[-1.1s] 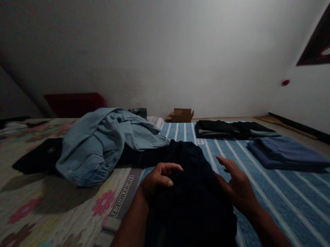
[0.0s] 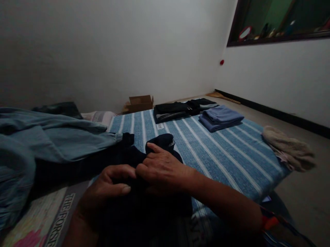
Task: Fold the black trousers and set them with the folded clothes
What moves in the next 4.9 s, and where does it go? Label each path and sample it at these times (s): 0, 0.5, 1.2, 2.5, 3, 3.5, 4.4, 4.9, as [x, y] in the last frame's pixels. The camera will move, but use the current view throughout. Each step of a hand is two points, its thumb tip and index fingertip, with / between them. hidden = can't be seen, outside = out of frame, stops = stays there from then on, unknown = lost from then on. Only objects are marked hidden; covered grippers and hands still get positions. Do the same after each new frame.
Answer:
black trousers with white trim: [147, 200] [151, 175] [174, 162] [167, 170] [166, 168] [161, 153] [166, 146] [162, 148]
left hand: [130, 190]/[135, 178] [124, 171]/[130, 148] [161, 179]/[162, 156] [140, 179]/[134, 160] [124, 176]/[126, 176] [98, 165]/[107, 163] [109, 163]/[106, 160] unknown
right hand: [143, 185]/[144, 177] [158, 144]/[159, 139] [209, 119]/[209, 117] [218, 135]/[219, 135] [218, 134]/[218, 136] [214, 135]/[215, 138] [212, 133]/[212, 135] unknown

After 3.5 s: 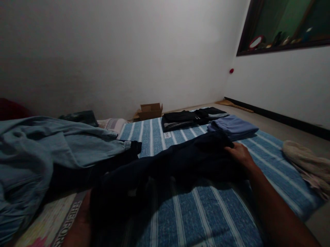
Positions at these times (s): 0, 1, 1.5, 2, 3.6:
black trousers with white trim: [168, 165] [173, 157] [169, 159] [164, 161] [189, 148]
left hand: [107, 173]/[116, 171] [117, 171]/[115, 168] unknown

